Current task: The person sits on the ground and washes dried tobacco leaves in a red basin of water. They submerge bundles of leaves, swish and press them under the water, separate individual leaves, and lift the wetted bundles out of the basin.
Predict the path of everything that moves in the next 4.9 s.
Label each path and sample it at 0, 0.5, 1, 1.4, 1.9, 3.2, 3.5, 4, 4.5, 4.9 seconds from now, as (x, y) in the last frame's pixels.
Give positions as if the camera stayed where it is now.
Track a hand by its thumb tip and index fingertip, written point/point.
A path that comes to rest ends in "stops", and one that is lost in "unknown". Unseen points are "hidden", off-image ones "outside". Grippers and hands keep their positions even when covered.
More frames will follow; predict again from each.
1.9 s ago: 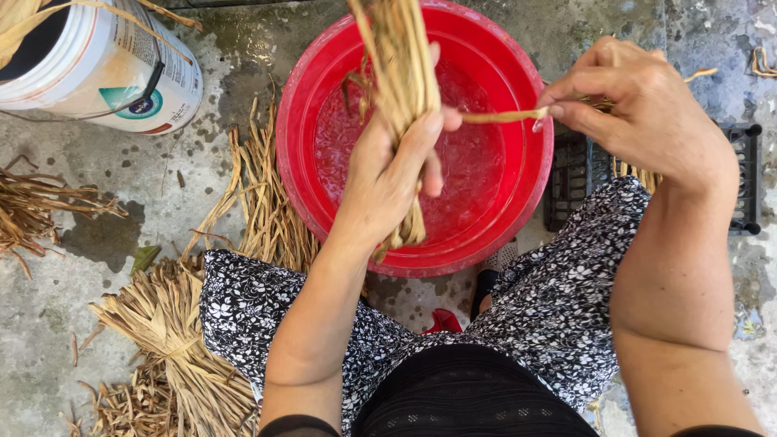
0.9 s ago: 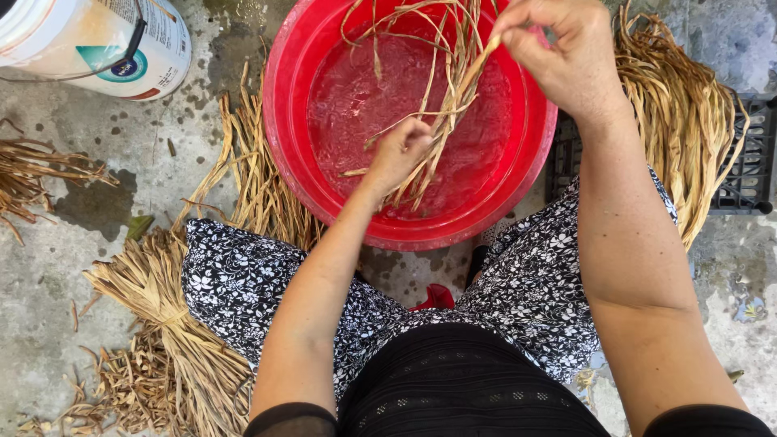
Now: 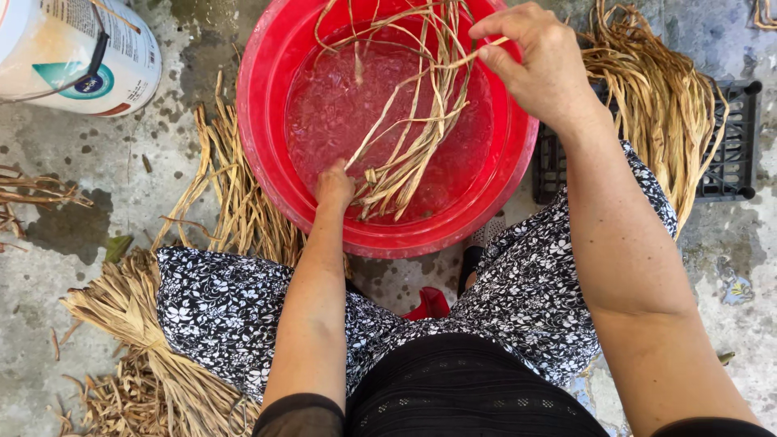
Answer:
bundle of long dried tan leaves: (439, 109) (432, 135) (448, 118) (450, 113) (456, 108) (455, 122) (455, 109) (465, 110) (455, 100) (456, 117)
left hand: (354, 175)/(349, 162) (389, 173)/(379, 159) (393, 150)/(385, 154) (388, 154)/(384, 159) (382, 148)/(381, 151) (311, 79)/(307, 52) (381, 133)/(379, 112) (401, 133)/(400, 140) (379, 164)/(386, 170) (235, 123)/(240, 117)
right hand: (488, 54)/(484, 34) (435, 115)/(428, 99) (388, 181)/(385, 168) (391, 176)/(390, 182) (400, 167)/(397, 160) (477, 132)/(475, 116) (403, 180)/(395, 153) (426, 140)/(416, 142) (463, 114)/(454, 119) (511, 93)/(495, 91)

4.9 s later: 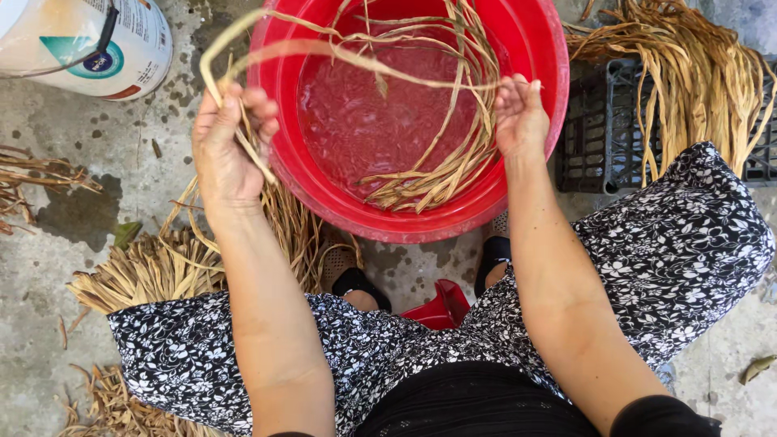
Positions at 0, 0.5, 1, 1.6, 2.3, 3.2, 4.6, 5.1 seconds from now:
bundle of long dried tan leaves: (476, 97) (477, 94) (480, 81) (480, 68) (485, 81) (478, 82) (484, 75) (485, 72)
left hand: (245, 99)/(250, 93) (382, 166)/(376, 164) (404, 150)/(393, 143) (373, 142)/(382, 155) (383, 159)/(371, 155) (403, 155)/(407, 160) (357, 118)/(365, 116) (418, 153)/(420, 148)
right hand: (532, 76)/(515, 75) (413, 144)/(410, 143) (420, 99)/(416, 104) (484, 78)/(471, 87) (445, 124)/(439, 140) (438, 124)/(428, 134) (477, 109)/(479, 117) (438, 128)/(437, 135)

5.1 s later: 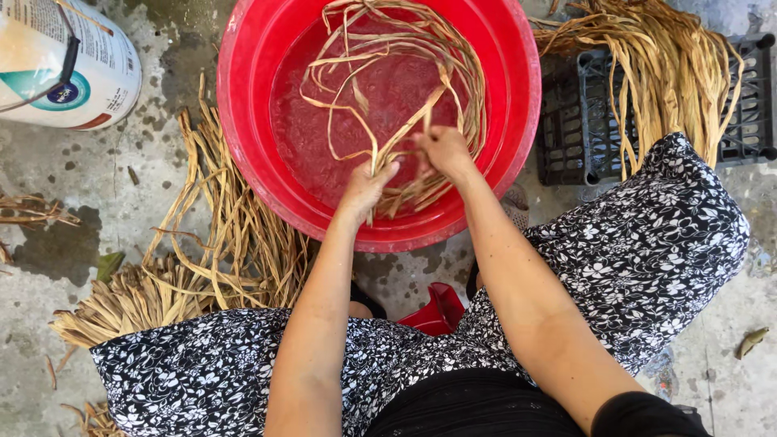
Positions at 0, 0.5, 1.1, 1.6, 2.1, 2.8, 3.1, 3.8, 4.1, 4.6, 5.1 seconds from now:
bundle of long dried tan leaves: (459, 73) (451, 78) (452, 86) (455, 87) (448, 94) (456, 92) (428, 88) (443, 98) (445, 96) (428, 88) (380, 68)
left hand: (400, 158)/(402, 153) (400, 164)/(400, 176) (398, 174)/(388, 169) (399, 175)/(404, 174) (375, 173)/(373, 160) (395, 165)/(394, 177) (371, 151)/(373, 159) (382, 166)/(382, 169) (407, 174)/(406, 186) (380, 164)/(379, 170) (378, 144)/(377, 138)
right hand: (418, 132)/(418, 138) (454, 94)/(446, 96) (412, 171)/(423, 180) (416, 128)/(413, 137) (400, 199)/(397, 189) (389, 148)/(389, 164) (466, 102)/(458, 107) (404, 148)/(406, 172) (399, 138)/(394, 153) (401, 123)/(389, 142) (466, 95)/(457, 103)

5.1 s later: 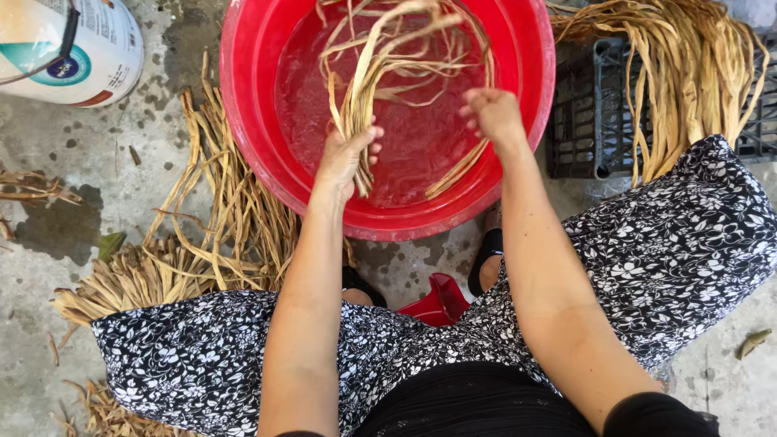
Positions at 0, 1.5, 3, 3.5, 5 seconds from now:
bundle of long dried tan leaves: (388, 51) (406, 91) (429, 102) (342, 53) (409, 108)
left hand: (383, 131)/(383, 124) (382, 164)/(382, 158) (410, 212)/(402, 237) (310, 164)/(317, 160) (404, 229)/(398, 246)
right hand: (476, 83)/(465, 90) (473, 86)/(446, 100) (409, 109)/(406, 106) (448, 70)/(427, 87) (400, 112)/(394, 103)

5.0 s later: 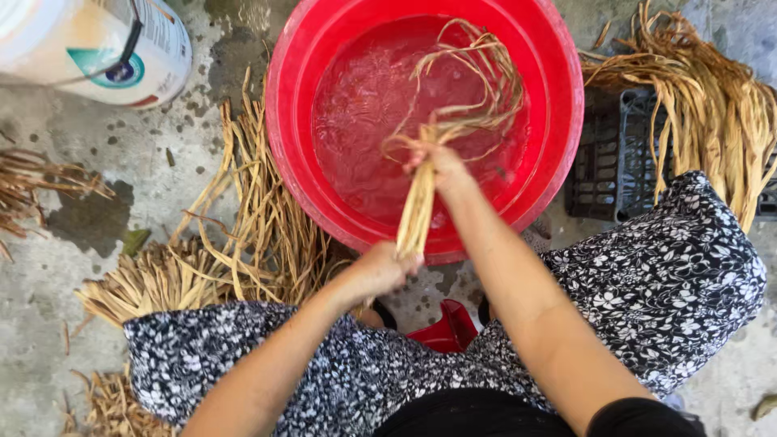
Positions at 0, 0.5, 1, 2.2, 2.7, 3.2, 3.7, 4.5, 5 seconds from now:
bundle of long dried tan leaves: (435, 136) (376, 51) (353, 90) (465, 132) (541, 146) (620, 161) (702, 176) hidden hidden
left hand: (419, 253)/(412, 269) (343, 189)/(351, 175) (372, 140)/(384, 147) (390, 154)/(384, 139) (383, 122)/(383, 108) (374, 126)/(379, 114) (375, 135)/(379, 123) (350, 126)/(353, 110) unknown
right hand: (424, 139)/(419, 129) (511, 87)/(475, 96) (381, 171)/(367, 162) (534, 124)/(542, 129) unknown

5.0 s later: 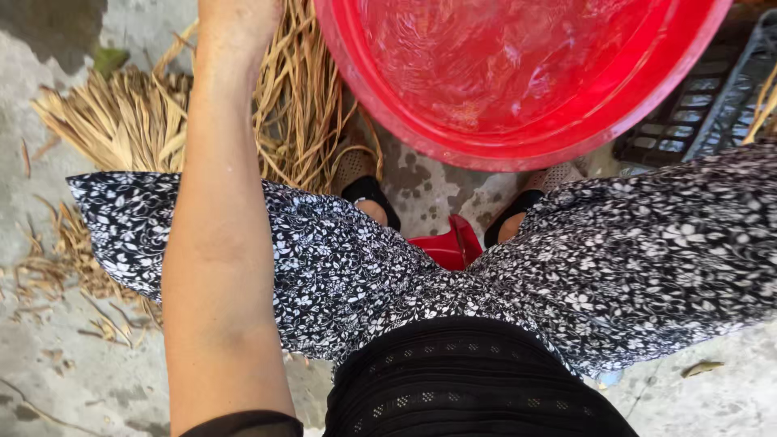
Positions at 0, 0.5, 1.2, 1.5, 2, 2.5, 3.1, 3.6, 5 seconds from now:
bunch of loose dried tan leaves: (291, 97) (291, 97) (291, 97) (234, 37) (257, 24) (257, 18) (263, 34) outside (211, 2)
right hand: (700, 18)/outside (616, 6)/outside (589, 42)/outside (601, 37)/outside (650, 62)/(647, 20) (655, 65)/(653, 25) (627, 36)/outside (622, 8)/outside (632, 28)/outside

